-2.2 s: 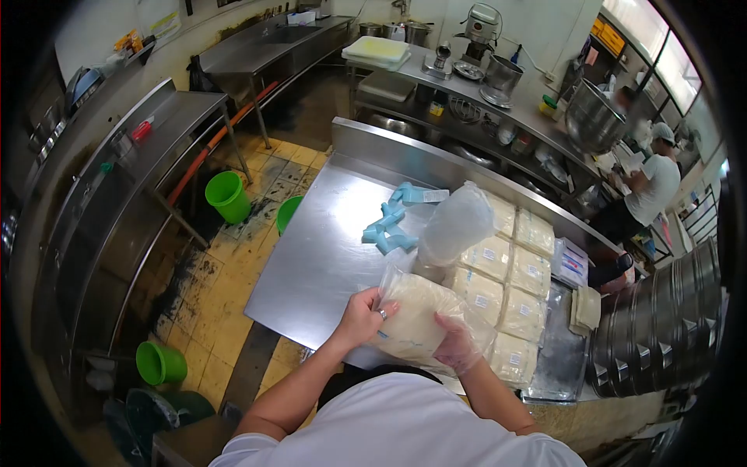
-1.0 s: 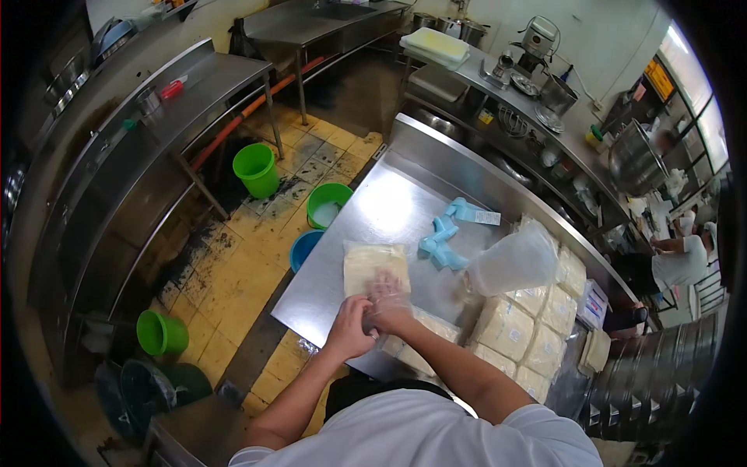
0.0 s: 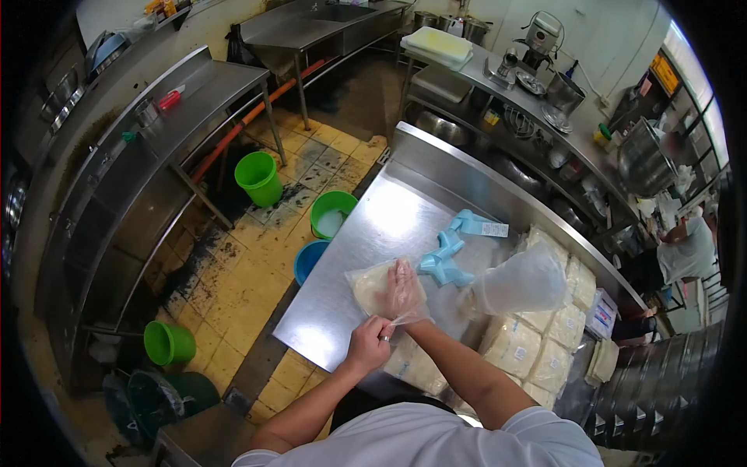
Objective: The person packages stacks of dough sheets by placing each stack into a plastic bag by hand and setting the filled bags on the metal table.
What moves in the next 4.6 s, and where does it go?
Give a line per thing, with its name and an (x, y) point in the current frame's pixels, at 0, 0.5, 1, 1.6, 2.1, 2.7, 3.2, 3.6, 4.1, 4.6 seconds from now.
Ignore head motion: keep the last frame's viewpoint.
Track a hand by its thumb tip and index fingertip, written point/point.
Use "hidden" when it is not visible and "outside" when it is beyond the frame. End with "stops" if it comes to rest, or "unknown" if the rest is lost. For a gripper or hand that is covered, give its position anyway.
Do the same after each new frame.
plastic bag of dough sheets: (384, 290) (383, 292) (383, 295) (372, 294) (366, 293) (339, 330) (339, 324) (335, 340) (334, 339) (418, 389)
left hand: (391, 327)/(389, 327) (379, 326)/(378, 328) (356, 304)/(349, 301) (333, 273)/(335, 277) (338, 299)/(334, 293) (323, 369)/(319, 353) (319, 362)/(314, 369) (321, 373)/(332, 369) (360, 371)/(345, 346) (387, 373)/(409, 368)
right hand: (377, 295)/(394, 267) (364, 309)/(360, 286) (355, 306)/(359, 277) (383, 356)/(383, 337) (403, 279)/(398, 275) (368, 366)/(370, 348) (364, 384)/(362, 351) (376, 377)/(372, 361) (355, 342)/(372, 339) (446, 363)/(451, 343)

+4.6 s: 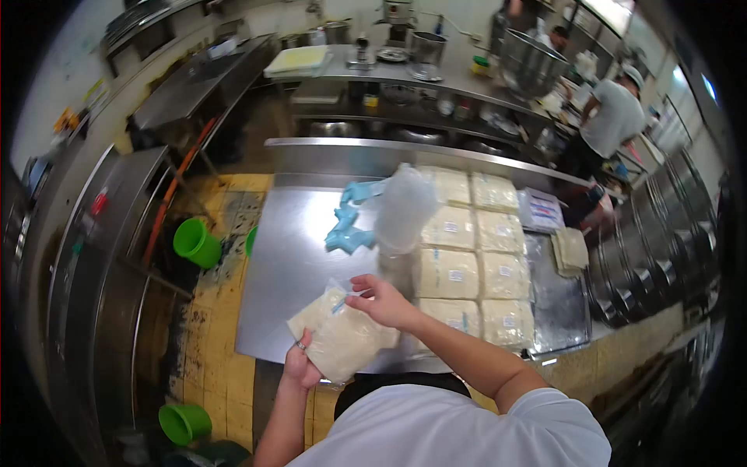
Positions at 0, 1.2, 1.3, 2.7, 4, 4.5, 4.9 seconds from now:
plastic bag of dough sheets: (342, 335) (494, 233) (499, 232) (510, 275) (498, 230) stops
left hand: (305, 328)/(330, 321) (494, 231)/(487, 229) (500, 233)/(493, 231) (523, 261)/(518, 258) (493, 234)/(482, 231) (449, 286)/(445, 282) (399, 302)/(396, 297)
right hand: (346, 298)/(352, 283) (522, 237)/(520, 236) (528, 231)/(525, 230) (540, 242)/(537, 235) (512, 240)/(518, 222) (462, 181)/(460, 184) (441, 144)/(438, 152)

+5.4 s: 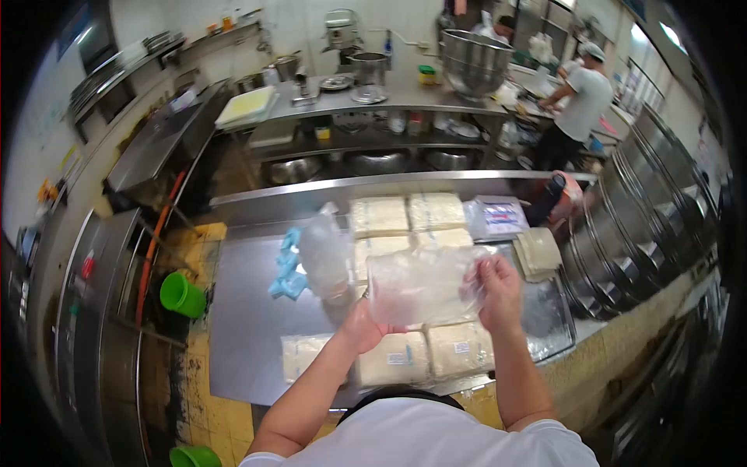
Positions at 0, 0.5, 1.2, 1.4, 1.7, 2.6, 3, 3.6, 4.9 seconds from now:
clear plastic bag: (425, 286) (492, 296) (492, 319) (487, 329) (454, 303) (453, 278) (419, 284) (400, 283) (411, 291)
stack of dough sheets: (538, 250) (538, 250) (541, 248) (539, 251) (558, 235) (467, 309) (441, 309) (422, 301) (410, 289)
left hand: (379, 289)/(396, 288) (477, 280)/(479, 280) (475, 301)/(473, 296) (464, 311)/(464, 314) (421, 280)/(425, 287) (448, 298)/(448, 289) (407, 321)/(403, 316) (416, 307)/(418, 288) (427, 329)/(423, 331)
right hand: (484, 261)/(476, 263) (535, 271)/(543, 265) (536, 243)/(542, 233) (541, 235)/(545, 231) (570, 231)/(565, 227) (479, 311)/(466, 295) (445, 314)/(446, 296) (413, 322)/(417, 304) (417, 294)/(411, 292)

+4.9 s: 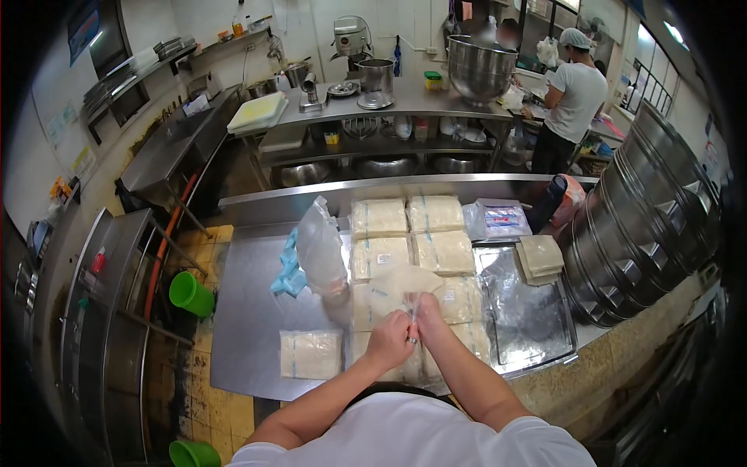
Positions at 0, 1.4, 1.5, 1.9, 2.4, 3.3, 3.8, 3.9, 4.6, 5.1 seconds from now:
clear plastic bag: (403, 288) (378, 297) (378, 302) (340, 343) (286, 360) (230, 328) (230, 331) (227, 331) (234, 350) (236, 350)
stack of dough sheets: (406, 288) (380, 294) (383, 298) (337, 343) (283, 361) (230, 328) (229, 329) (226, 329) (233, 347) (236, 350)
left hand: (415, 325)/(410, 327) (407, 350)/(399, 354) (404, 358)/(396, 361) (324, 316)/(324, 320) (266, 333)/(275, 337) (229, 352)/(228, 349) (231, 358)/(227, 357) (232, 358)/(227, 356) (234, 392)/(233, 388) (221, 360)/(215, 359)
right hand: (411, 293)/(406, 291) (388, 295)/(384, 294) (391, 299)/(386, 301) (355, 325)/(337, 328) (284, 336)/(278, 344) (239, 353)/(229, 331) (250, 367)/(246, 354) (248, 359)/(245, 345) (277, 372)/(277, 364) (250, 341)/(255, 326)

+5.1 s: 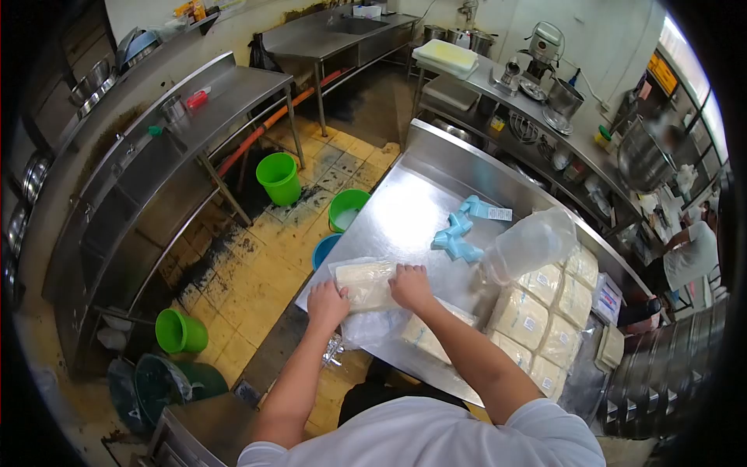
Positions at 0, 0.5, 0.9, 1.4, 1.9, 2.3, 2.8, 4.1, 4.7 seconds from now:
clear plastic bag: (366, 287) (362, 292) (360, 292) (398, 306) (528, 377) (548, 341) (558, 341) stops
stack of dough sheets: (366, 287) (362, 292) (360, 292) (398, 306) (528, 377) (548, 341) (558, 341) stops
clear plastic bag: hidden hidden hidden hidden hidden hidden (538, 244) (583, 288) (571, 341)
left hand: (346, 291)/(332, 284) (343, 315)/(360, 315) (388, 322)/(379, 294) (388, 299)/(405, 295) (538, 364)/(541, 359) (554, 335)/(550, 327) (569, 334)/(564, 321) (542, 314)/(544, 311) (600, 352)/(601, 338)
right hand: (389, 286)/(400, 272) (391, 315)/(395, 307) (382, 296)/(397, 299) (453, 311)/(469, 294) (564, 376)/(562, 368) (578, 349)/(582, 342) (585, 348)/(595, 337) (644, 289)/(640, 292) (612, 369)/(616, 365)

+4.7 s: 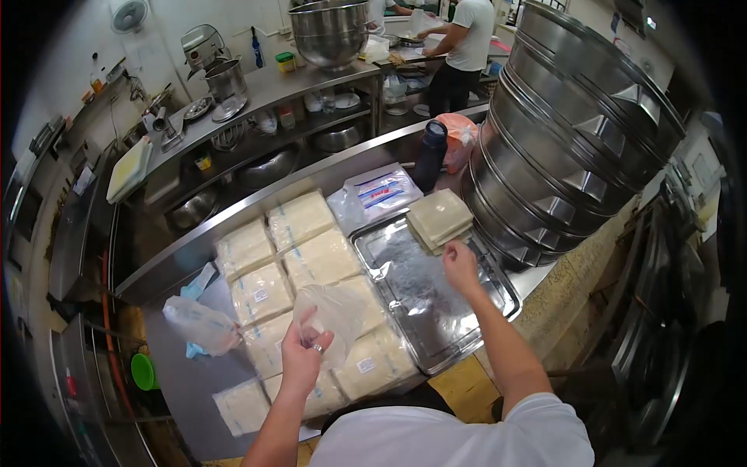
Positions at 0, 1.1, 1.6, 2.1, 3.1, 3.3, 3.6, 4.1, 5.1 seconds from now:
clear plastic bag: (329, 320) (330, 325) (277, 317) (328, 280) (286, 342) (278, 348) (266, 342) (269, 356) (290, 334)
stack of dough sheets: (440, 216) (438, 217) (437, 216) (364, 335) (332, 367) (327, 358) (311, 357) (310, 358) (300, 353)
left hand: (329, 333)/(319, 315) (315, 319)/(317, 308) (255, 302)/(258, 298) (307, 293)/(305, 283) (281, 394)/(274, 392) (300, 408)/(293, 405) (284, 381)/(273, 370) (287, 357)/(289, 353) (291, 383)/(281, 382)
right hand: (447, 256)/(448, 245) (443, 214)/(433, 208) (465, 208)/(442, 203) (381, 344)/(354, 320) (329, 382)/(329, 362) (318, 375)/(319, 356) (303, 386)/(300, 361) (294, 394)/(290, 366) (310, 354)/(299, 348)

